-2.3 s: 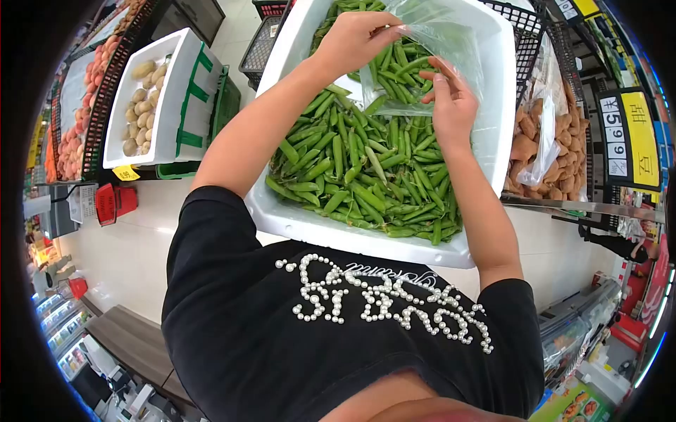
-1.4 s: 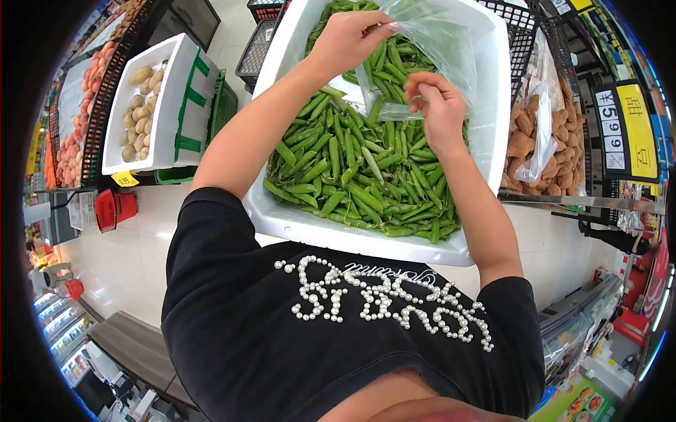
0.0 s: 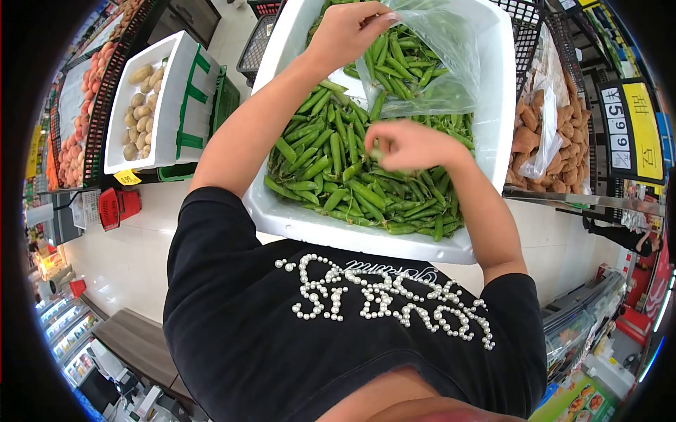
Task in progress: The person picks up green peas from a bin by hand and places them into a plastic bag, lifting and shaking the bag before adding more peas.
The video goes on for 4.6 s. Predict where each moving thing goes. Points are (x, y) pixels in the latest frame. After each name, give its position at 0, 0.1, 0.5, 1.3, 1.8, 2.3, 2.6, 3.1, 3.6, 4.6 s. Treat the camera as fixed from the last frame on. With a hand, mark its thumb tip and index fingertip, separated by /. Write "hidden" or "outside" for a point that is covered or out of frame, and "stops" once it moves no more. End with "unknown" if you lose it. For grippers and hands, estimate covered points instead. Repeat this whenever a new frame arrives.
pale green pea pod: (377, 155) (406, 97) hidden hidden hidden hidden hidden hidden hidden hidden
right hand: (388, 170)/(375, 150) (394, 87)/(397, 71) (348, 182)/(336, 151) (399, 86)/(401, 75) (376, 150)/(375, 139) (376, 154)/(377, 138) (382, 128)/(378, 118) (366, 151)/(365, 122) (364, 139)/(375, 129) (373, 127)/(377, 104)

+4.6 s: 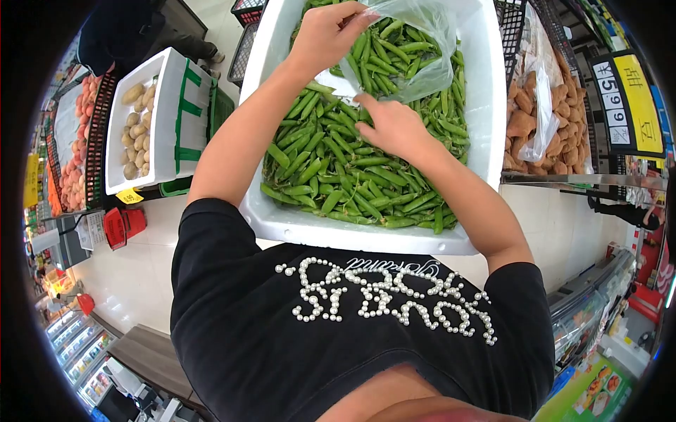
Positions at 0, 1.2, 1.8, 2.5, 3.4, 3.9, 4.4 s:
right hand: (363, 125)/(365, 101) (358, 136)/(366, 124) (373, 90)/(366, 87) (356, 153)/(363, 138) (404, 67)/(384, 80) (337, 150)/(366, 162) (336, 197)/(323, 159)

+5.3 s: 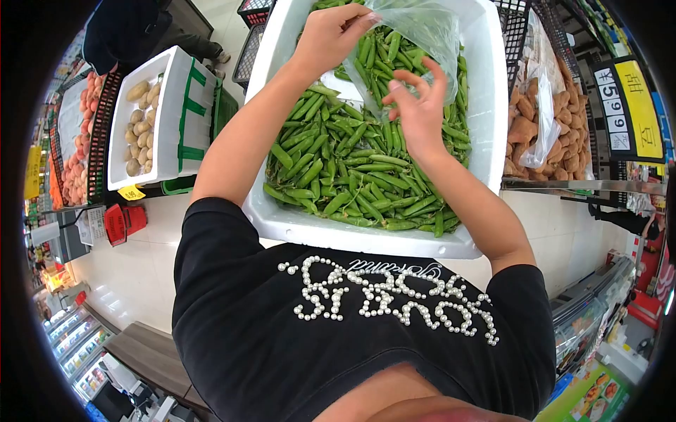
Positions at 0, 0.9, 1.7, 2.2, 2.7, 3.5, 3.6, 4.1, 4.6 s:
right hand: (391, 84)/(396, 76) (377, 96)/(376, 91) (339, 183)/(330, 166) (400, 79)/(404, 69) (353, 189)/(352, 173) (368, 174)/(372, 170) (368, 133)/(371, 139) (370, 105)/(373, 114) (373, 95)/(373, 112)

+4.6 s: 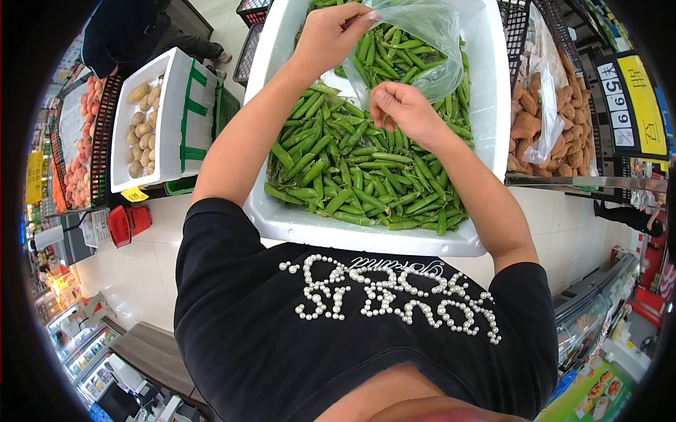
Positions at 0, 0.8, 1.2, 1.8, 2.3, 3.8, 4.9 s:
right hand: (372, 93)/(373, 110) (361, 105)/(365, 114) (362, 104)/(365, 112) (363, 104)/(365, 109) (366, 100)/(367, 108) (369, 98)/(366, 92) (370, 99)/(362, 78)

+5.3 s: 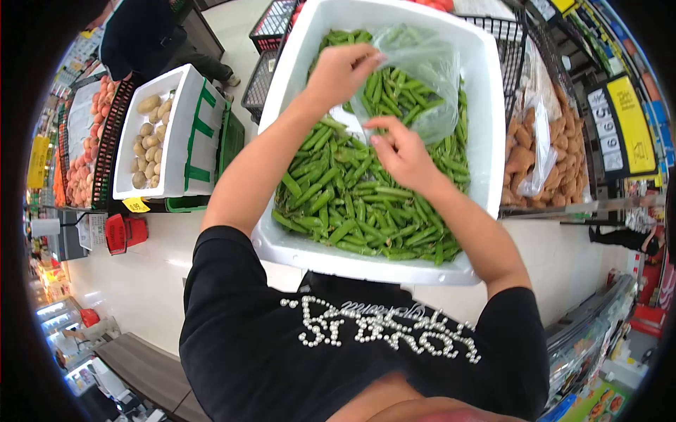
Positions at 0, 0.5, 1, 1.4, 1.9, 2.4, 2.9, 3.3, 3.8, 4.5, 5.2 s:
clear plastic bag: (410, 84) (402, 76) (375, 66) (413, 82) (446, 1) outside (426, 64) (426, 80) (420, 80) stops
left hand: (380, 59)/(377, 56) (399, 86)/(392, 84) (378, 53)/(377, 55) (378, 46)/(373, 55) unknown
right hand: (375, 144)/(371, 125) (436, 97)/(450, 90) (410, 68)/(436, 50) (475, 74)/(460, 75) unknown

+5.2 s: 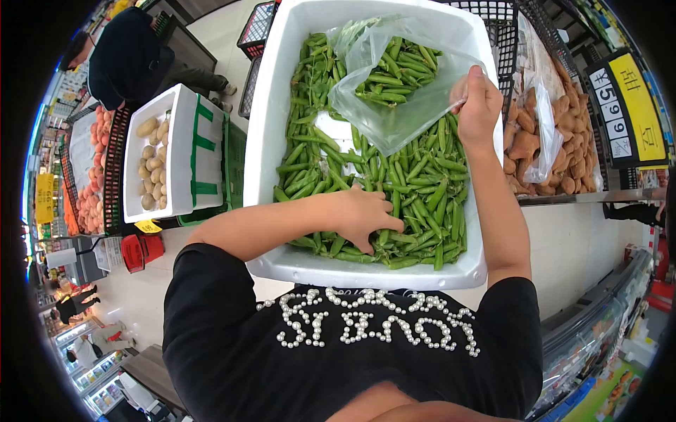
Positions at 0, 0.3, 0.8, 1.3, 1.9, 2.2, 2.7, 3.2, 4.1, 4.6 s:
clear plastic bag: (396, 80) (395, 82) (393, 83) (393, 84) (396, 79) (411, 65) (417, 77) (394, 86) (393, 92) (394, 94)
handful of green pea pods: hidden (377, 234) (377, 235) (384, 225) (383, 188) (396, 105) hidden hidden hidden hidden
left hand: (367, 252)/(397, 229) (366, 253)/(397, 231) (362, 249)/(398, 232) (366, 236)/(400, 220) (372, 204)/(399, 173) (379, 85)/(397, 84) (405, 70)/(429, 38) (392, 211)/(399, 182) (355, 197)/(365, 160) (379, 187)/(376, 148)
right hand: (474, 69)/(465, 97) (477, 69)/(467, 99) (478, 69)/(466, 99) (478, 69)/(467, 100) (474, 69)/(464, 98) (473, 70)/(462, 98) (496, 75)/(475, 98) (482, 73)/(467, 101) stops

